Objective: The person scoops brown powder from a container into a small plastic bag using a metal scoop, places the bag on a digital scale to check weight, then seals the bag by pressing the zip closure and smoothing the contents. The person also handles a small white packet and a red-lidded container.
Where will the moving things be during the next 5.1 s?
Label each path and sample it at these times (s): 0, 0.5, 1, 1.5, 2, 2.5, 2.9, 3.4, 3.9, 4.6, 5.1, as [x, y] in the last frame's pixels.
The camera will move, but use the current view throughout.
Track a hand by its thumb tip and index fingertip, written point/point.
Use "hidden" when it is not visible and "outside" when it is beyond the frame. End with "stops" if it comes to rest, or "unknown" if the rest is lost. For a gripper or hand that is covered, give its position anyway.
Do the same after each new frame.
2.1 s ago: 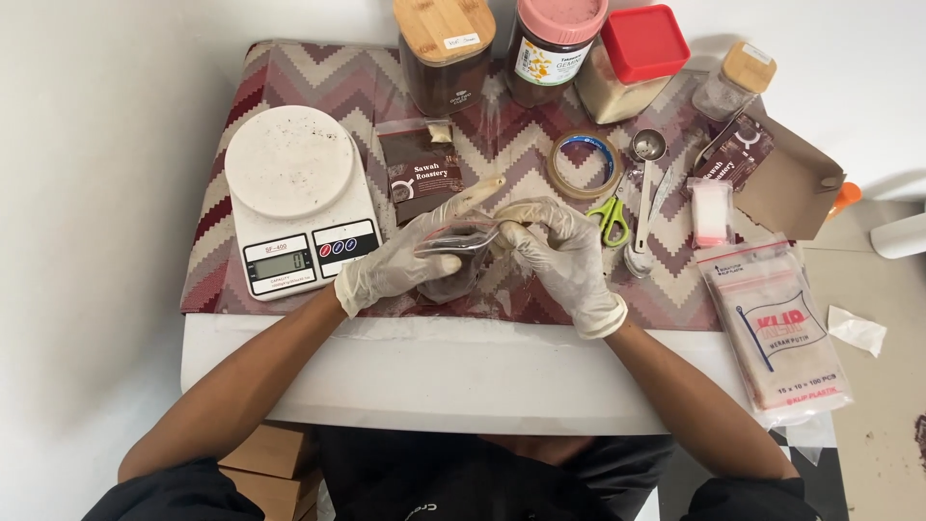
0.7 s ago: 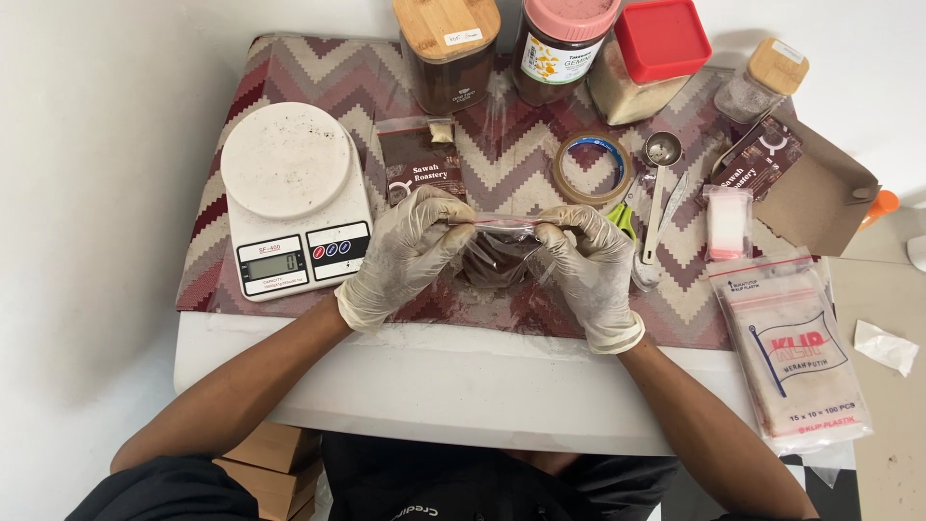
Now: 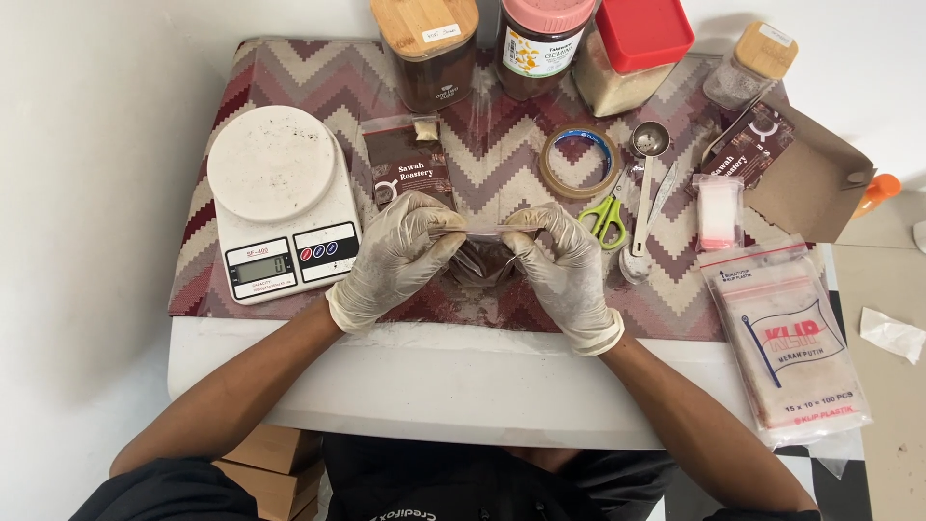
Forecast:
left hand: [459, 230]/[462, 220] [474, 242]/[475, 234] [477, 245]/[476, 242] [476, 243]/[472, 240] [465, 235]/[463, 225] [506, 281]/[488, 235] [467, 255]/[464, 217] [480, 257]/[482, 230] [469, 239]/[476, 224] [474, 247]/[471, 232] [478, 251]/[472, 233]
right hand: [500, 233]/[506, 227] [486, 244]/[499, 233] [480, 255]/[489, 245] [483, 253]/[489, 244] [459, 264]/[482, 219] [484, 254]/[501, 227] [498, 251]/[497, 237] [495, 249]/[490, 237] [509, 245]/[499, 221] [490, 248]/[499, 245] [488, 248]/[490, 238]

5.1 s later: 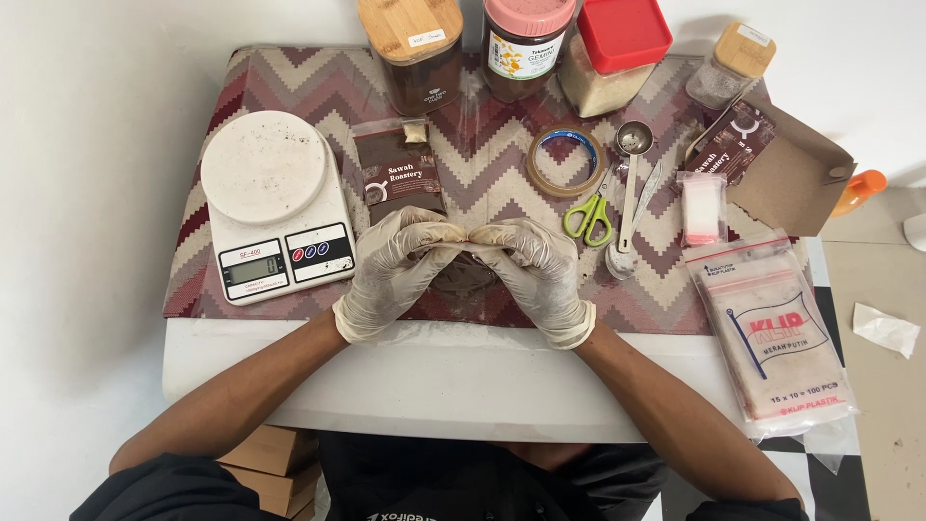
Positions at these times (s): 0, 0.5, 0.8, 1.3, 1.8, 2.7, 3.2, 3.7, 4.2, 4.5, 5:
clear zip bag of brown powder: [464, 269] [464, 265] [464, 264] [462, 267] [465, 268] [465, 264] [465, 261] [465, 259] [467, 258] [466, 258] [467, 248]
left hand: [463, 248]/[457, 230] [463, 236]/[457, 225] [458, 235]/[450, 223] [462, 239]/[454, 229] [465, 238]/[459, 227] [464, 238]/[465, 232] [465, 234]/[466, 226] [461, 227]/[461, 221] [471, 236]/[469, 223] [462, 236]/[457, 223] [437, 205]/[433, 199]
right hand: [473, 245]/[476, 236] [478, 235]/[480, 228] [481, 233]/[490, 218] [472, 242]/[483, 230] [482, 241]/[503, 210] [468, 246]/[494, 206] [469, 239]/[494, 200] [475, 236]/[497, 200] [476, 232]/[501, 195] [475, 237]/[498, 204] [492, 219]/[513, 198]

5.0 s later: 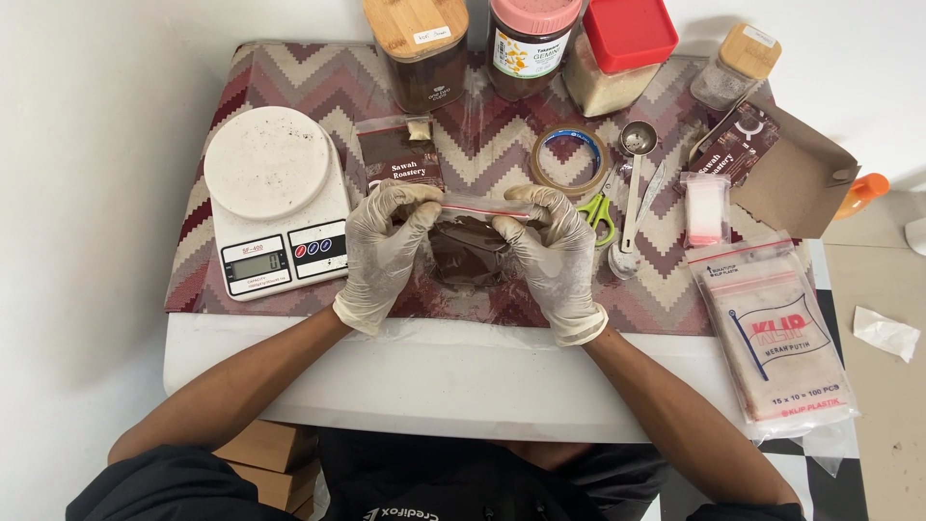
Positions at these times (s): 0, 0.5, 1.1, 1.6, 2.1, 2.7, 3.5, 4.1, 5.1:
clear zip bag of brown powder: [470, 246] [470, 244] [470, 243] [475, 240] [470, 258] [481, 252] [480, 245] [458, 205] [470, 205]
left hand: [441, 203]/[437, 197] [433, 199]/[429, 206] [436, 201]/[431, 184] [459, 226]/[441, 166] [454, 231]/[455, 215] [484, 268]/[494, 220] [503, 258]/[493, 200] [488, 244]/[485, 199] [479, 252]/[481, 214]
right hand: [495, 217]/[517, 197] [498, 218]/[516, 199] [497, 216]/[516, 197] [492, 220]/[512, 200] [469, 238]/[480, 229] [499, 216]/[510, 208] [505, 207]/[517, 201] [478, 219]/[481, 199] [471, 240]/[475, 221]

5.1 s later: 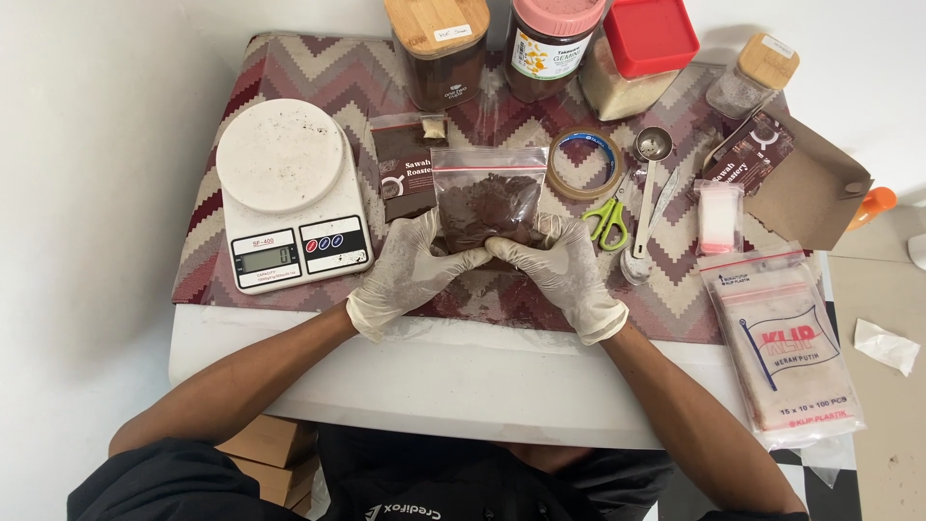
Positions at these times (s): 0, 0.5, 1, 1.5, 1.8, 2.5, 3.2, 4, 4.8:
clear zip bag of brown powder: [488, 204] [490, 209] [489, 217] [494, 232] [488, 238] [478, 213] [474, 200] [481, 204] [486, 205]
left hand: [496, 252]/[498, 214] [487, 234]/[494, 219] [482, 226]/[487, 200] [501, 246]/[492, 209] [473, 220]/[484, 204] [494, 234]/[484, 205] [489, 256]/[481, 204] [492, 265]/[468, 230] [480, 271]/[500, 226]
right hand: [487, 240]/[491, 221] [496, 234]/[498, 220] [496, 231]/[496, 211] [501, 227]/[499, 210] [503, 228]/[494, 212] [466, 263]/[484, 205] [485, 256]/[501, 261] [487, 267]/[492, 228] [488, 251]/[497, 248]

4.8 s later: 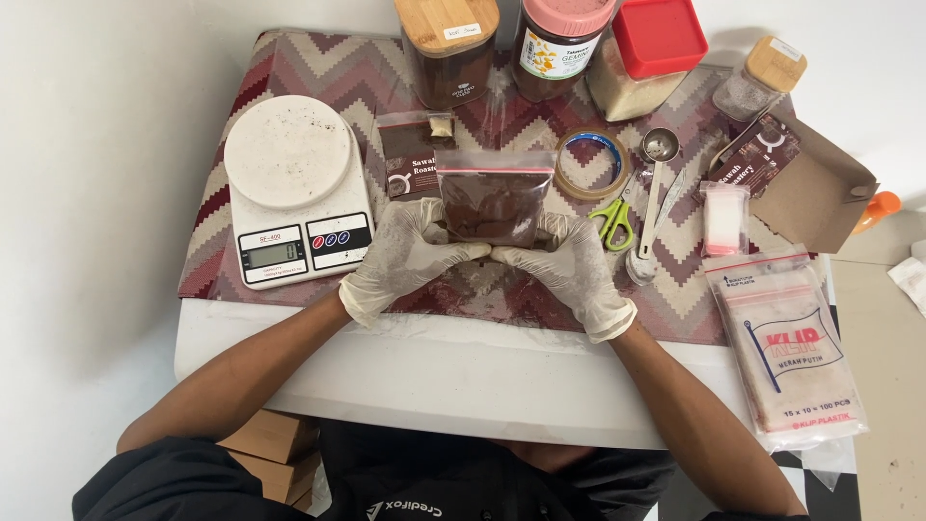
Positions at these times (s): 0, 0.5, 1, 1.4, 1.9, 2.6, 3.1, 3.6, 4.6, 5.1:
clear zip bag of brown powder: [493, 203] [499, 206] [487, 214] [489, 219] [493, 223] [496, 233] [498, 238] [499, 239] [489, 213] [489, 215]
left hand: [487, 269]/[507, 224] [493, 242]/[493, 230] [493, 240]/[460, 256] [483, 232]/[490, 218] [477, 210]/[491, 199] [487, 227]/[447, 256] [487, 223]/[501, 210] [481, 218]/[500, 209] [467, 184]/[474, 168] [467, 183]/[474, 172]
right hand: [495, 249]/[504, 246] [499, 245]/[501, 230] [497, 241]/[499, 221] [499, 237]/[499, 221] [505, 232]/[503, 224] [505, 230]/[505, 209] [507, 231]/[504, 209] [529, 210]/[519, 201] [466, 265]/[473, 220] [452, 282]/[475, 229]

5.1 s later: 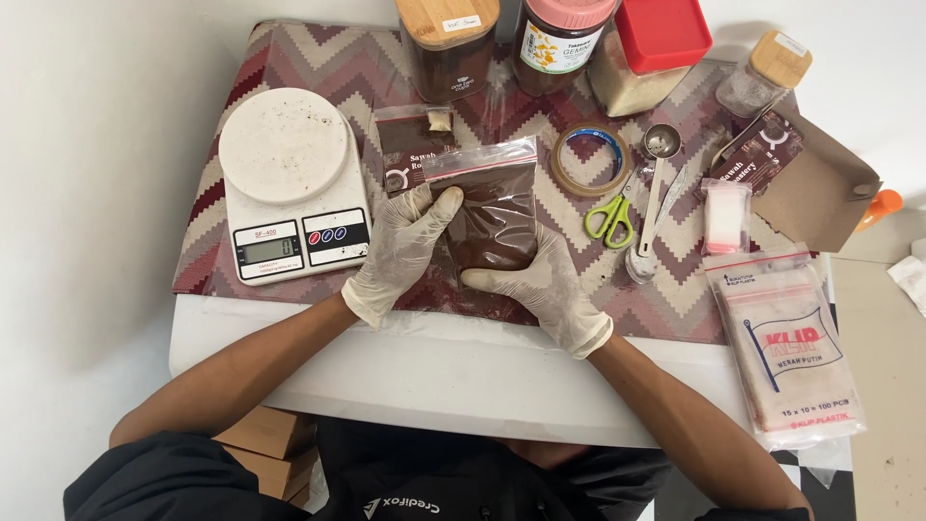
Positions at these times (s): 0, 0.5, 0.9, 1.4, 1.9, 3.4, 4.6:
clear zip bag of brown powder: [488, 213] [486, 224] [499, 241] [493, 247] [497, 253] [497, 256] [506, 244]
left hand: [465, 180]/[473, 168] [473, 180]/[478, 165] [458, 202]/[446, 148] [504, 286]/[492, 212] [507, 289]/[511, 220] [505, 284]/[514, 219] [472, 229]/[479, 174]
right hand: [449, 280]/[474, 226] [503, 217]/[514, 194] [535, 215]/[563, 170] [495, 249]/[493, 199] [500, 253]/[501, 205] [498, 257]/[502, 204] [693, 213]/[754, 152]

